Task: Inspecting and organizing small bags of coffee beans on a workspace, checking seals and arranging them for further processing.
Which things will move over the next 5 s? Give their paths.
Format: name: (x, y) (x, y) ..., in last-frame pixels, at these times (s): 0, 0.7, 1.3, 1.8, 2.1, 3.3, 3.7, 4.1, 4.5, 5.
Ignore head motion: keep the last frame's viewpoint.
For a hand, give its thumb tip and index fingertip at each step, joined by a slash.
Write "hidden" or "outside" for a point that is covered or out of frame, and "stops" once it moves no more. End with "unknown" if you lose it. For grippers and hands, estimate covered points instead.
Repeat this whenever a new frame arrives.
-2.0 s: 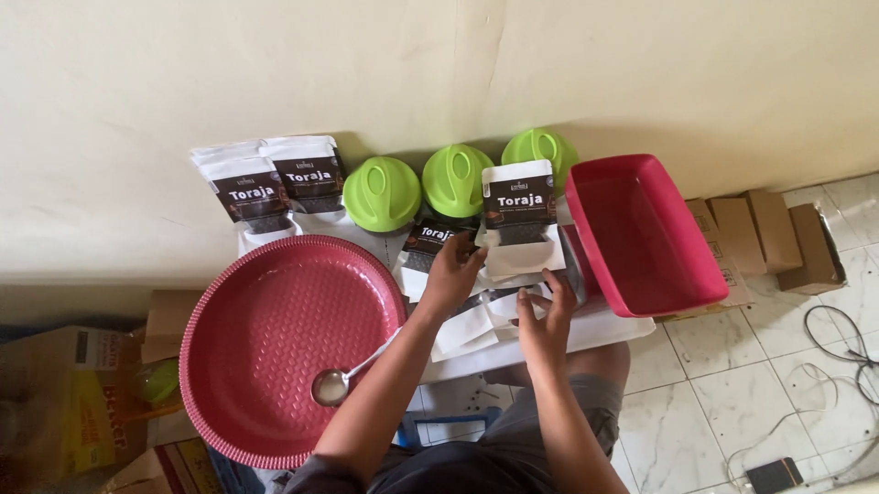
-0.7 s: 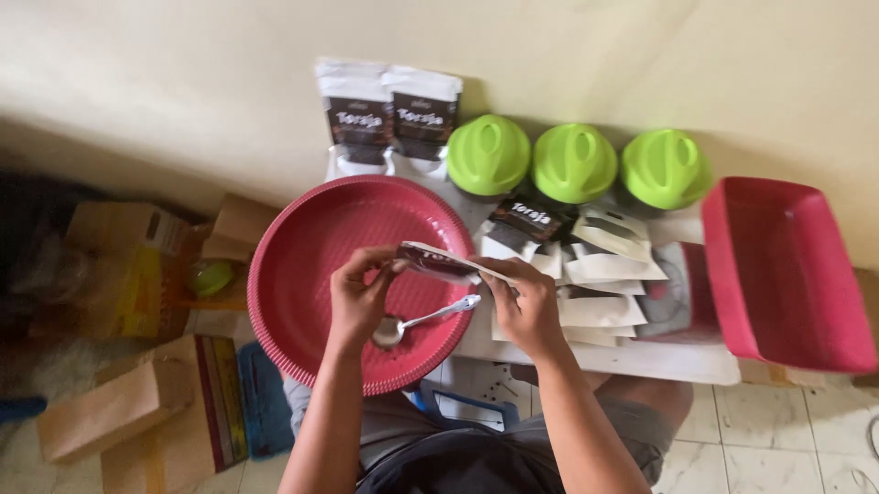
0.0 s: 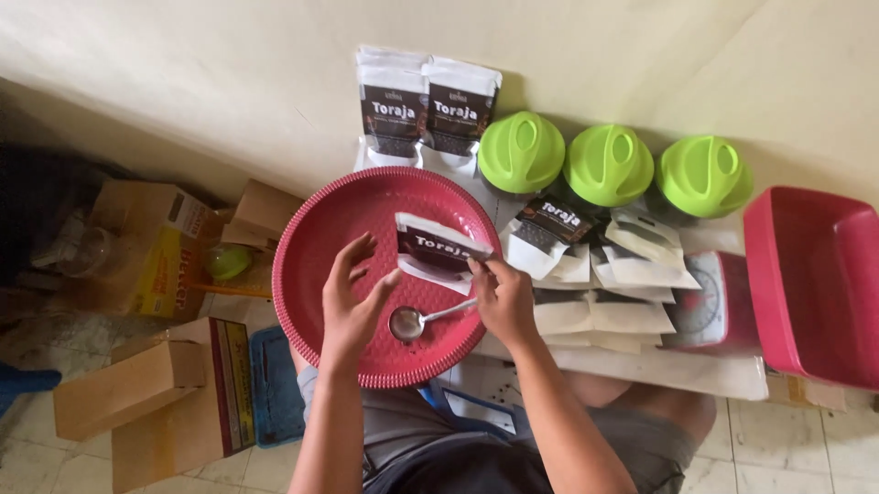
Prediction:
Toraja coffee pouch: (439, 254) (515, 300) (536, 322) (531, 338) (526, 335) (522, 323) (529, 328) (539, 332) (526, 327) (517, 318)
left hand: (402, 275)/(370, 237) (519, 305)/(505, 302) (536, 318)/(529, 316) (537, 329)/(528, 328) (533, 325)/(522, 330) (500, 313)/(488, 317) (499, 314)/(488, 319) (523, 326)/(510, 328) (524, 322)/(515, 320) (521, 310)/(507, 317)
right hand: (470, 268)/(463, 270) (523, 298)/(516, 304) (542, 315)/(539, 322) (535, 318)/(535, 326) (530, 320)/(528, 327) (561, 312)/(561, 319) (562, 316)/(562, 323) (559, 318)/(558, 327) (530, 317)/(533, 321) (530, 306)/(529, 313)

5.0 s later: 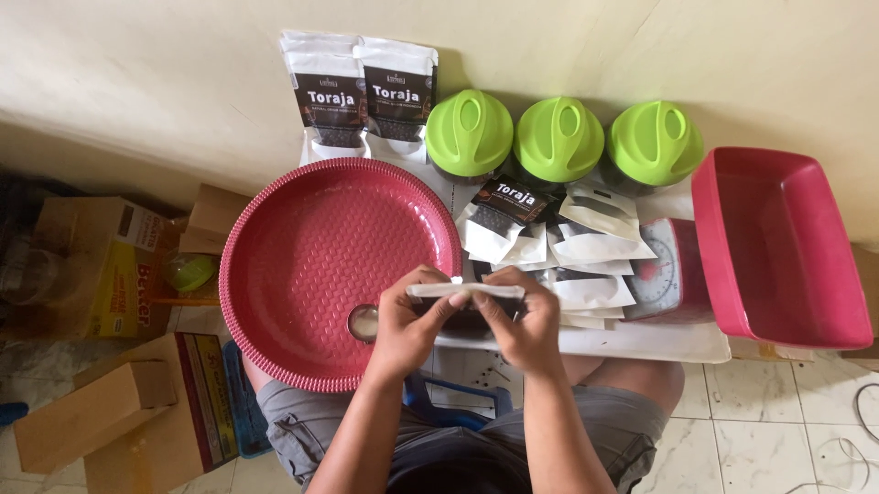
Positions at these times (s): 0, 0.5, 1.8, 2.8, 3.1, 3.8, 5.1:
Toraja coffee pouch: (466, 305) (476, 308) (472, 310) (468, 295) (435, 288) (383, 117) (394, 116)
left hand: (468, 296)/(455, 304) (449, 293)/(437, 299) (470, 303)/(461, 309) (433, 288)/(423, 296) (397, 279)/(388, 280) (296, 255)/(242, 238) (413, 258)/(413, 242)
right hand: (478, 290)/(478, 297) (520, 289)/(516, 303) (488, 299)/(495, 301) (510, 273)/(505, 282) (478, 277)/(475, 278) (420, 126)/(418, 132) (565, 249)/(563, 241)

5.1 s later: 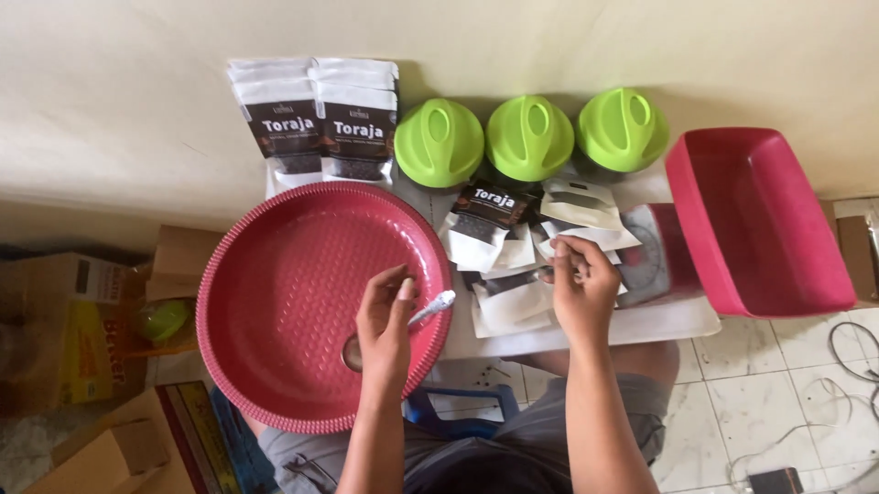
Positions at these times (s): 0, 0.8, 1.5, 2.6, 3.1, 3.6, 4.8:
Toraja coffee pouch: (483, 224) (497, 226) (340, 277) (315, 288) stops
Toraja coffee pouch: (581, 203) (581, 203) (587, 207) (365, 317) (379, 317) (423, 308) (423, 308)
Toraja coffee pouch: (600, 236) (600, 236) (600, 236) (600, 236) (588, 223) (558, 245) (337, 313)
left hand: (407, 283)/(404, 265) (454, 291)/(443, 276) (332, 303)/(306, 288) (309, 305)/(301, 293) (372, 293)/(355, 279) (421, 294)/(412, 280) (427, 296)/(417, 285)
right hand: (557, 248)/(553, 240) (501, 259)/(503, 247) (547, 255)/(555, 238) (440, 376)/(434, 338) (577, 277)/(582, 265) (557, 318)/(554, 296) (565, 302)/(566, 281)

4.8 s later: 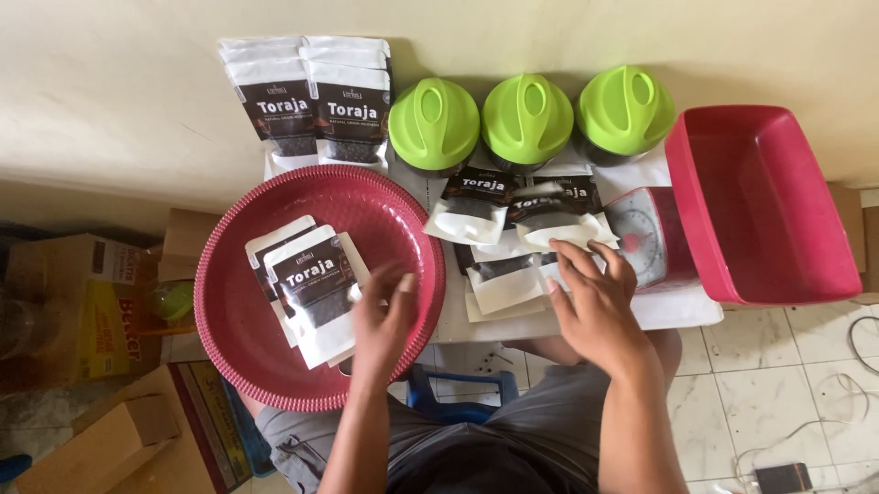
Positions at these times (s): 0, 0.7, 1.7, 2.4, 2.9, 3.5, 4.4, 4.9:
Toraja coffee pouch: (556, 217) (334, 276) (298, 270) (303, 287) stops
Toraja coffee pouch: (471, 206) (445, 200) (354, 260) (354, 260) (354, 260) (354, 260) (354, 260) hidden
Toraja coffee pouch: hidden (496, 211) (493, 212) (430, 250) (282, 282) (260, 280) stops
Toraja coffee pouch: hidden (567, 209) (567, 209) (567, 209) (570, 209) (411, 252) (408, 250) (375, 250)
left hand: (409, 279)/(401, 267) (323, 294)/(294, 278) (325, 277)/(314, 268) (395, 295)/(384, 259) (237, 320)/(220, 292) (358, 280)/(345, 268) (452, 317)/(441, 274) (431, 291)/(410, 264)
right hand: (550, 287)/(553, 266) (453, 276)/(447, 261) (510, 288)/(508, 269) (454, 351)/(439, 326) (551, 277)/(557, 264) (412, 366)/(401, 345) (540, 311)/(539, 308) (553, 246)/(560, 225)

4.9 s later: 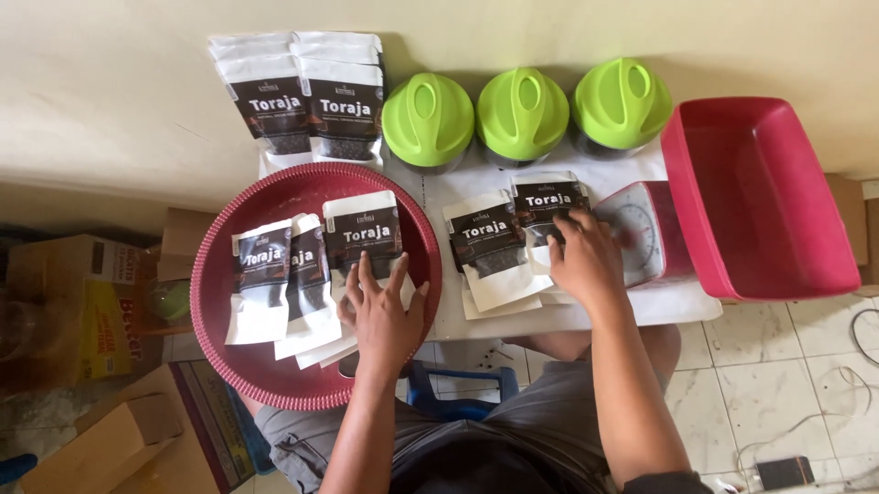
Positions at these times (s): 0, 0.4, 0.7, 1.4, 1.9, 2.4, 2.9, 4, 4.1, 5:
Toraja coffee pouch: (368, 247) (364, 255) (354, 258) stops
left hand: (426, 288)/(404, 261) (407, 282)/(381, 266) (390, 289)/(363, 265) (384, 291)/(356, 268) stops
right hand: (549, 241)/(556, 219) (543, 235)/(542, 223) (439, 245)/(434, 232) (458, 193)/(488, 167) (464, 197)/(484, 176) (451, 195)/(464, 172) (461, 206)/(483, 185) (455, 196)/(467, 177) (452, 192)/(465, 178) (471, 192)/(467, 186)

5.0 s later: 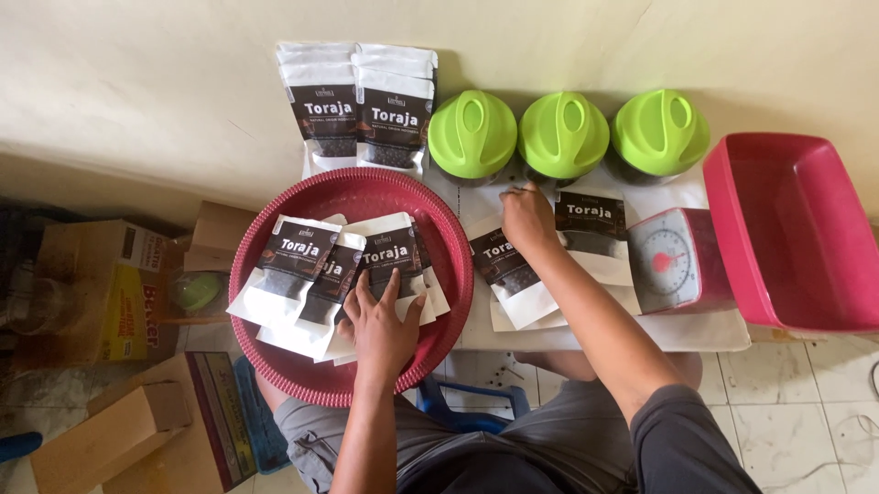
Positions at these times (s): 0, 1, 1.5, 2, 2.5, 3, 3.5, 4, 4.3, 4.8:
Toraja coffee pouch: (511, 270) (511, 270) (511, 270) (514, 266) (521, 274) (463, 301) (473, 320) (490, 320) (499, 322) (489, 333)
left hand: (422, 299)/(396, 274) (422, 299)/(397, 275) (426, 300)/(399, 274) (476, 298)/(453, 273) (502, 319)/(478, 280) (453, 284)/(455, 277) (475, 317)/(467, 314) (483, 317)/(478, 308) (482, 322)/(477, 314) (485, 318)/(480, 322)
right hand: (508, 207)/(504, 202) (492, 213)/(504, 194) (518, 232)/(527, 209) (520, 341)/(513, 273) (544, 304)/(530, 276) (508, 324)/(518, 303) (488, 307)/(490, 319) (495, 310)/(497, 319) (493, 310)/(501, 321) (484, 319)/(492, 327)

